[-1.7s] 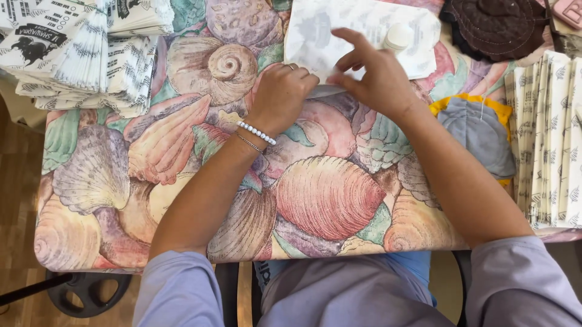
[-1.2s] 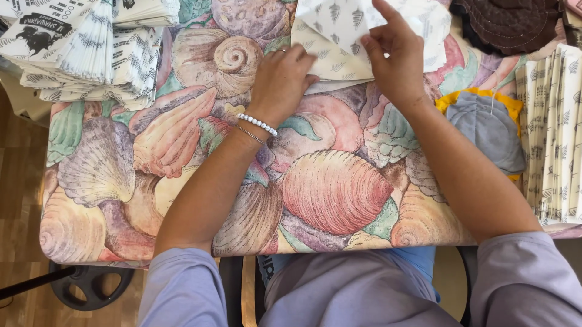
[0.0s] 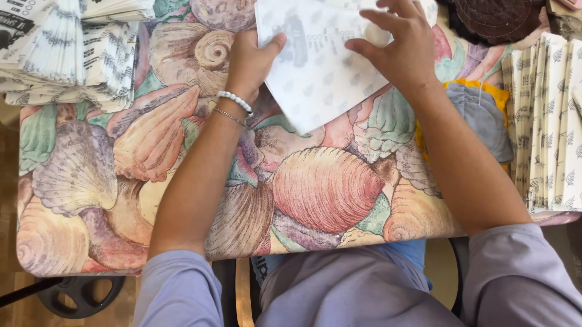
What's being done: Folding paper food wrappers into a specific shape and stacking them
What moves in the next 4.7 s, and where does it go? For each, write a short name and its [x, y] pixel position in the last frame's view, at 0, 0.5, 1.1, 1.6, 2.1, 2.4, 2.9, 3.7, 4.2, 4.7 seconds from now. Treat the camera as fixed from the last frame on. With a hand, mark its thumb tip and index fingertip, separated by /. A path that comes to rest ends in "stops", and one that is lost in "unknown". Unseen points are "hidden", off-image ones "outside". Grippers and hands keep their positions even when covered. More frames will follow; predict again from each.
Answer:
white printed paper wrapper: [332, 56] [278, 57] [304, 73] [315, 85] [317, 75] [318, 76] [317, 69] [311, 71] [315, 69] [312, 66]
left hand: [286, 37]/[284, 42] [211, 47]/[210, 36] [241, 83]/[230, 59] [249, 94]/[252, 84] [252, 93]/[252, 92] [255, 97]/[250, 78] [240, 96]/[242, 83] [243, 98]/[244, 84] [249, 98]/[248, 82] [240, 87]/[238, 75]
right hand: [346, 41]/[362, 12] [368, 48]/outside [370, 58]/[377, 29] [370, 67]/[386, 24] [381, 66]/[391, 33] [381, 67]/[393, 39] [375, 74]/[382, 44] [369, 78]/[386, 41] [364, 77]/[376, 48] [365, 80]/[383, 44]

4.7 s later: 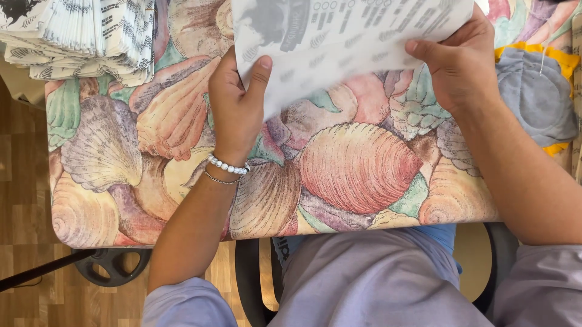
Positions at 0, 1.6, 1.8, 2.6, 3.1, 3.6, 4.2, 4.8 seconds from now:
white printed paper wrapper: [346, 32] [345, 32] [342, 29] [345, 63] [358, 145] [357, 146] stops
left hand: [267, 56]/[263, 43] [289, 67]/[284, 62] [290, 70]/[287, 64] [302, 106]/[299, 98] [296, 107]/[301, 95] [289, 107]/[292, 112] [281, 115]/[286, 112] [261, 105]/[256, 115]
right hand: [404, 48]/[429, 3] [413, 57]/[419, 22] unknown

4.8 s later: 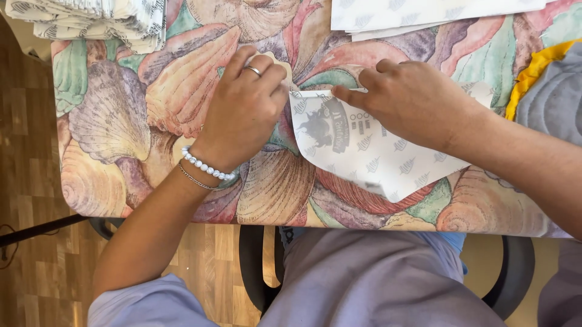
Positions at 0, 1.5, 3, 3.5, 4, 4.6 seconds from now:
white printed paper wrapper: [384, 141] [385, 142] [395, 139] [387, 144] [378, 158] [401, 129]
left hand: [286, 83]/[278, 93] [323, 118]/[353, 87] [345, 121]/[362, 84] [335, 117]/[355, 88] [335, 118]/[359, 89] [376, 104]/[356, 90]
right hand: [378, 95]/[334, 86] [462, 98]/[411, 85] [524, 85]/[503, 85] [424, 97]/[413, 95] [379, 108]/[368, 95] [482, 105]/[465, 82]

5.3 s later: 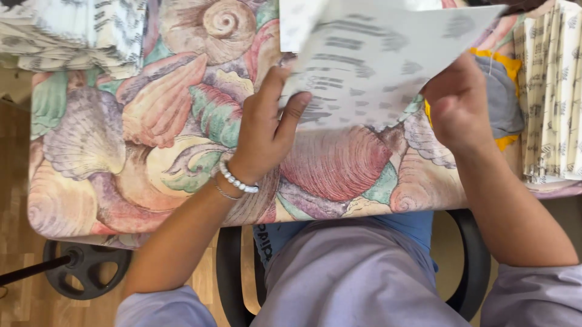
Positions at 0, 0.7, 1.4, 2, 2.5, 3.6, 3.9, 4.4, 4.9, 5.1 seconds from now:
white printed paper wrapper: [373, 64] [376, 136] [348, 128] [348, 128] [355, 133] [345, 136] [347, 136] [343, 139] [349, 138] [350, 138]
left hand: [305, 94]/[299, 82] [200, 110]/[239, 90] [270, 129]/[272, 125] [274, 152]/[276, 145] [272, 176]/[281, 171] [270, 186]/[279, 175] [271, 188]/[292, 170] [288, 179]/[290, 168] [284, 187]/[297, 169] [286, 182]/[301, 168]
right hand: [442, 105]/[424, 46] [393, 115]/[368, 104] [355, 90]/[338, 76] [309, 192]/[307, 174] [319, 180]/[311, 172] [313, 176]/[310, 166] [322, 172]/[316, 167] [358, 164]/[348, 161] [381, 159]/[369, 155] [394, 158]/[384, 153]

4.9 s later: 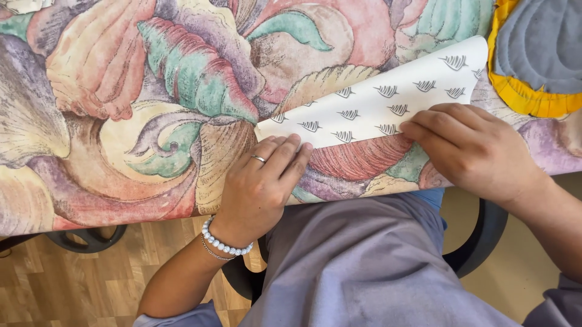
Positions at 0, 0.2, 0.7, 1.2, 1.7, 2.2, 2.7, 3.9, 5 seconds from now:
left hand: [293, 170]/[308, 146] [296, 166]/[314, 144] [293, 154]/[309, 138] [302, 155]/[306, 145] [294, 152]/[308, 146] [303, 157]/[313, 141] [303, 155]/[313, 135] [316, 137]/[335, 131] [317, 144]/[339, 130]
right hand: [424, 130]/[407, 124] [442, 129]/[427, 121] [448, 127]/[433, 118] [398, 138]/[391, 128] [446, 129]/[430, 119] [366, 119]/[344, 102] [432, 64]/[413, 68] [449, 127]/[442, 120] [393, 74]/[407, 32]

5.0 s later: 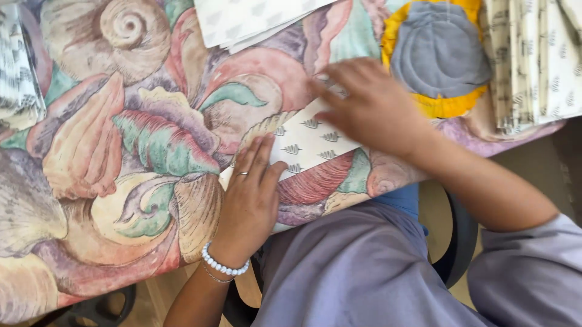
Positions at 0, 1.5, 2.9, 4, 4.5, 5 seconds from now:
white printed paper wrapper: [309, 136] outside hidden hidden hidden hidden
white printed paper wrapper: [259, 13] [259, 13] outside outside [189, 9] [196, 16]
left hand: [270, 181]/[285, 166] [251, 54]/[235, 11] [225, 29]/[220, 25] outside [112, 35]/[94, 10] [108, 48]/[108, 25]

